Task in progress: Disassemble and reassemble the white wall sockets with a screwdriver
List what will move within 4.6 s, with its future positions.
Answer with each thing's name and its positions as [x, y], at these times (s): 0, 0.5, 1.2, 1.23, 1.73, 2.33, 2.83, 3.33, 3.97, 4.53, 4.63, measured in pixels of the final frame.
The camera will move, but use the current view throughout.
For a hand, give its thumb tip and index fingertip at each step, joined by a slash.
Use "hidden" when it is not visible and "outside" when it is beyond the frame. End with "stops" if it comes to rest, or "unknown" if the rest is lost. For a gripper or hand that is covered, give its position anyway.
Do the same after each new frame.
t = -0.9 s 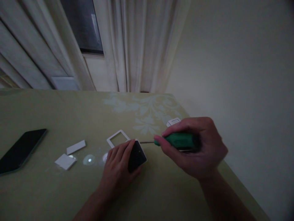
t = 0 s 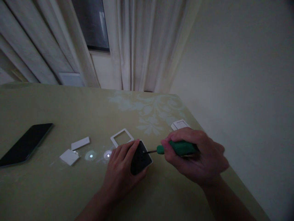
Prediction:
green-handled screwdriver: [169, 149] [167, 150] [169, 149] [169, 149] [168, 149] [172, 146] [172, 148] [157, 161] [155, 161] [154, 154] [152, 151]
white socket box with black inner plate: [141, 157] [141, 158] [142, 159] [142, 159] [143, 160] [143, 160] [143, 160] [143, 160] [142, 161] [143, 165] [144, 165]
left hand: [141, 161]/[140, 140] [141, 163]/[141, 142] [141, 164]/[141, 142] [141, 164]/[141, 142] [143, 165]/[143, 143] [142, 166]/[142, 144] [142, 166]/[142, 144] [140, 166]/[142, 144] [143, 166]/[142, 145] [147, 171]/[148, 154] [147, 171]/[148, 154]
right hand: [162, 141]/[170, 143] [159, 144]/[167, 144] [162, 140]/[169, 143] [162, 140]/[169, 143] [162, 142]/[168, 143] [166, 136]/[171, 140] [165, 138]/[170, 142] [157, 163]/[160, 173] [161, 172]/[142, 147] [154, 159]/[145, 138] [157, 154]/[144, 137]

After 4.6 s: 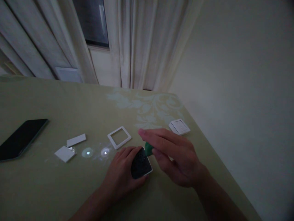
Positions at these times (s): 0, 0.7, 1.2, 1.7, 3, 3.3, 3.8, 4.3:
green-handled screwdriver: [148, 150] [151, 147] [155, 154] [156, 147] [152, 147] [150, 150] [156, 149] [152, 147]
right hand: [152, 153]/[141, 136] [149, 151]/[141, 129] [147, 153]/[140, 134] [149, 145]/[145, 132] [152, 147]/[144, 125] [154, 145]/[142, 130] [147, 146]/[144, 134] [149, 145]/[142, 133]

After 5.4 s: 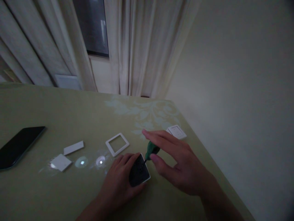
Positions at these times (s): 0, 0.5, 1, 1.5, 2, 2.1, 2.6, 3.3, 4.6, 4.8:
green-handled screwdriver: [151, 150] [151, 148] [150, 148] [147, 149] [146, 150] [146, 148] [142, 166] [153, 151] [148, 153] [148, 153]
white socket box with black inner plate: [139, 170] [139, 171] [139, 172] [138, 171] [139, 171] [138, 171] [138, 169] [136, 164] [141, 158] [141, 160]
left hand: [141, 179]/[142, 156] [139, 178]/[141, 155] [139, 179]/[141, 155] [139, 178]/[141, 156] [140, 178]/[142, 155] [140, 178]/[141, 156] [143, 176]/[142, 155] [138, 170]/[133, 149] [135, 160]/[133, 146] [135, 159]/[133, 146]
right hand: [150, 155]/[141, 137] [148, 152]/[142, 133] [141, 153]/[140, 140] [142, 154]/[137, 141] [144, 154]/[136, 141] [143, 152]/[139, 140] [131, 173]/[136, 159] [153, 155]/[148, 153] [153, 168]/[145, 155] [153, 165]/[143, 156]

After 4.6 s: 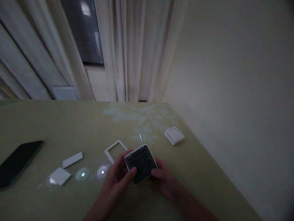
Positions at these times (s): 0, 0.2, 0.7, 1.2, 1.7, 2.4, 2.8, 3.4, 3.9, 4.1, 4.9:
white socket box with black inner plate: [141, 164] [141, 165] [140, 172] [136, 184] [133, 183] [131, 180] stops
white rocker switch plate: [73, 160] [73, 160] [73, 160] [73, 160] [85, 154] [125, 180] [128, 179] [126, 180] [125, 180] [125, 179] [123, 184]
left hand: [134, 166]/[132, 152] [134, 165]/[133, 152] [130, 159]/[134, 157] [121, 154]/[119, 168] [87, 154]/[88, 152] [129, 167]/[131, 168] [130, 167]/[130, 171] [129, 168]/[129, 167] [129, 169]/[131, 167] [130, 167]/[132, 167] [130, 171]/[132, 172]
right hand: [152, 172]/[144, 160] [152, 169]/[142, 162] [144, 192]/[145, 150] [140, 211]/[139, 166] [134, 208]/[135, 161] [141, 177]/[139, 156] [142, 173]/[140, 157] [126, 210]/[123, 184] [128, 194]/[124, 180] [129, 191]/[125, 181] [127, 196]/[126, 187]

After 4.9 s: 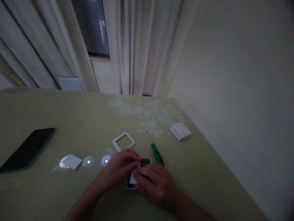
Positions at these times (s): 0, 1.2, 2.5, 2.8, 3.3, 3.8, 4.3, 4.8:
white socket box with black inner plate: [139, 174] [139, 174] [139, 174] [139, 174] [139, 174] [139, 174] [139, 174] [143, 164]
white rocker switch plate: [135, 173] [134, 173] [142, 168] [142, 168] [142, 168] [142, 168] [142, 168] [140, 164]
white rocker switch plate: [73, 161] [73, 161] [109, 146] [134, 155] [149, 162] [148, 163] [148, 165] [146, 161]
left hand: [138, 162]/[140, 163] [138, 160]/[140, 159] [105, 147]/[109, 140] [133, 149]/[132, 143] [143, 157]/[142, 150] [149, 167]/[146, 160] [145, 159]/[143, 157] [140, 157]/[142, 151]
right hand: [137, 184]/[135, 176] [137, 183]/[132, 176] [144, 172]/[137, 166] [145, 172]/[142, 159] [158, 174]/[150, 166] [152, 163]/[152, 152] [152, 180]/[144, 172] [147, 170]/[143, 167]

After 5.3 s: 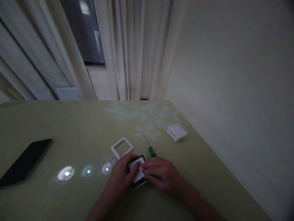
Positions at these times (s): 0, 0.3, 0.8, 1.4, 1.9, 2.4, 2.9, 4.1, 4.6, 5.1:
green-handled screwdriver: [151, 150] [151, 150] [151, 150] [151, 150] [151, 150] [151, 150] [151, 150] [151, 150] [155, 151] [174, 138]
white socket box with black inner plate: [138, 172] [137, 172] [137, 178] [137, 175] [137, 174] [137, 174] [137, 174] [139, 173] [137, 173] [140, 163]
white square cover frame: [122, 149] [122, 149] [122, 149] [118, 150] [133, 154] [131, 152] [128, 146] [139, 172] [137, 172] [142, 164]
white rocker switch plate: [135, 171] [135, 172] [133, 177] [133, 174] [134, 174] [134, 174] [134, 174] [135, 172] [133, 172] [137, 162]
white rocker switch plate: [141, 168] [141, 168] [141, 174] [141, 171] [141, 170] [141, 170] [141, 170] [142, 170] [140, 169] [144, 160]
left hand: [139, 162]/[139, 159] [139, 161]/[139, 159] [121, 152]/[116, 142] [117, 155]/[115, 156] [130, 160]/[128, 162] [130, 158]/[128, 159] [126, 153]/[124, 154] [136, 186]/[142, 158] [133, 188]/[139, 155] [133, 175]/[135, 147]
right hand: [144, 177]/[139, 174] [143, 179]/[139, 176] [137, 190]/[137, 177] [138, 185]/[136, 167] [143, 176]/[143, 158] [138, 191]/[138, 187] [130, 202]/[131, 169] [142, 189]/[142, 167] [153, 155]/[151, 149] [173, 140]/[171, 133]

